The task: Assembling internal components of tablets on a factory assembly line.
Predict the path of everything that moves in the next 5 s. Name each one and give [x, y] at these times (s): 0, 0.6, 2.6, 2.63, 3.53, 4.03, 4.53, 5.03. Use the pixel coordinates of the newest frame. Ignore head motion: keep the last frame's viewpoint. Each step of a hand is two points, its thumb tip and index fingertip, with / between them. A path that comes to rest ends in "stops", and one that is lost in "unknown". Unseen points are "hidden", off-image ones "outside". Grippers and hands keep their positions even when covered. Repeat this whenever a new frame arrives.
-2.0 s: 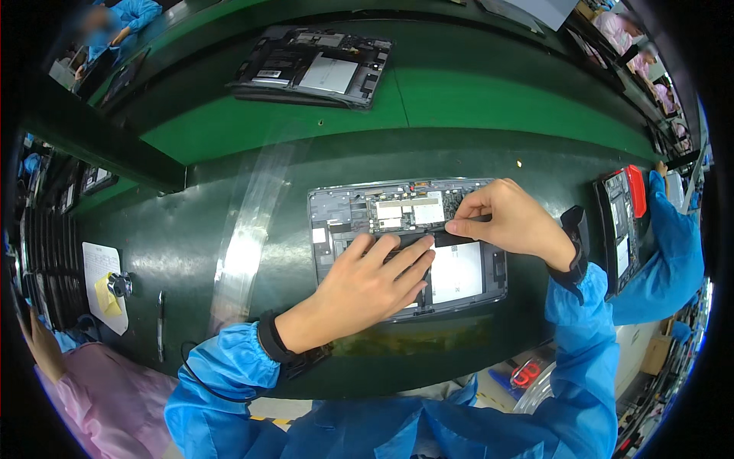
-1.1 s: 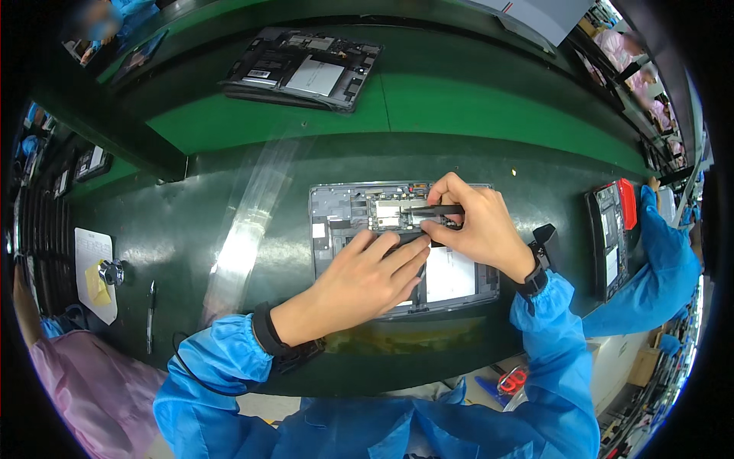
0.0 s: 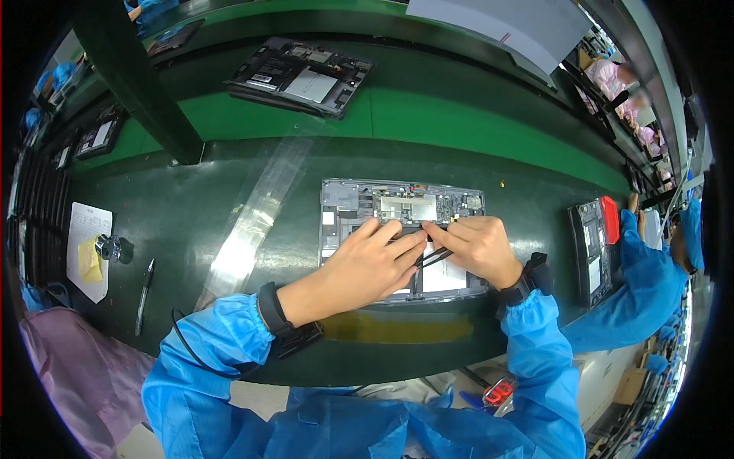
black tweezers: [435, 256] [436, 255] [477, 265] [475, 268] [480, 331] [470, 345] [514, 185] [469, 180]
small yellow tape piece: hidden hidden hidden hidden hidden hidden [472, 207] [452, 220]
left hand: [408, 271]/[421, 243] [405, 272]/[421, 242] [393, 303]/[415, 279] [393, 303]/[413, 280] [402, 370]/[415, 341] [399, 365]/[402, 346] [439, 260]/[445, 208] [436, 271]/[458, 237]
right hand: [447, 249]/[427, 223] [448, 246]/[425, 225] [464, 273]/[467, 258] [459, 274]/[461, 259] [466, 331]/[470, 326] [447, 339]/[458, 330] [517, 184]/[521, 160] [469, 182]/[467, 150]

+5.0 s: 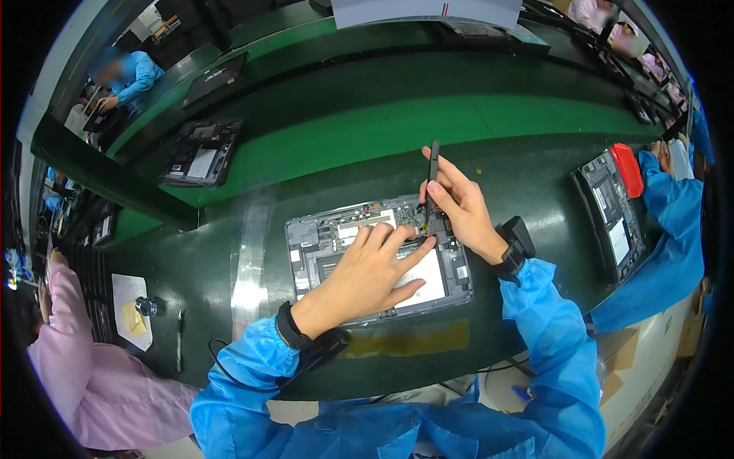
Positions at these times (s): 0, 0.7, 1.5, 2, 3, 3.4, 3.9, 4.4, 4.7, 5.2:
open tablet with exposed battery: [378, 260] [376, 268] [397, 97] [383, 94] stops
black tweezers: [431, 181] [466, 160] [469, 159] [478, 161] [328, 232] [447, 227] [497, 216] [537, 232] [495, 236] [443, 241]
clear plastic film strips: [251, 264] [251, 264] [251, 264] [254, 257] [329, 238] [391, 249] [435, 235] [402, 235] stops
left hand: [417, 282]/[431, 244] [400, 275]/[396, 224] [333, 110]/[333, 105] [273, 269]/[234, 257] [309, 264]/[316, 250] [347, 264]/[344, 255] [378, 247]/[380, 240] [280, 223]/[258, 209] [353, 269]/[320, 229] [351, 255]/[347, 224]
right hand: [429, 184]/[423, 150] [455, 163]/[457, 148] [462, 159]/[460, 147] [467, 161]/[464, 152] [346, 278]/[323, 241] [439, 242]/[445, 230] [485, 227]/[486, 213] [523, 233]/[523, 223] [486, 236]/[491, 215] [447, 255]/[442, 233]

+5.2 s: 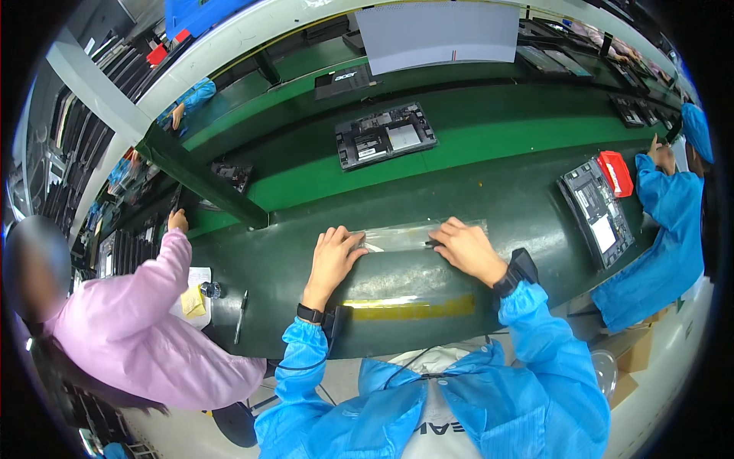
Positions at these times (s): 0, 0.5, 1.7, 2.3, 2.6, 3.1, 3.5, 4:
black tweezers: [435, 242] [498, 236] [459, 217] [457, 221] [458, 201] [459, 182] [499, 179] outside
clear plastic film strips: [401, 238] [414, 235] [418, 232] [424, 226] [425, 207] [429, 190] [436, 191] [436, 191]
left hand: [365, 253]/[362, 229] [335, 244]/[332, 234] [375, 250]/[379, 225] [388, 245]/[389, 224] [392, 224]/[392, 206] [397, 209]/[399, 189] [395, 221]/[397, 197] [410, 4]/outside
right hand: [439, 253]/[434, 236] [488, 238]/[497, 223] [464, 235]/[459, 210] [466, 232]/[461, 214] [466, 212]/[460, 195] [466, 196]/[459, 178] [498, 184]/[495, 174] outside/[539, 0]

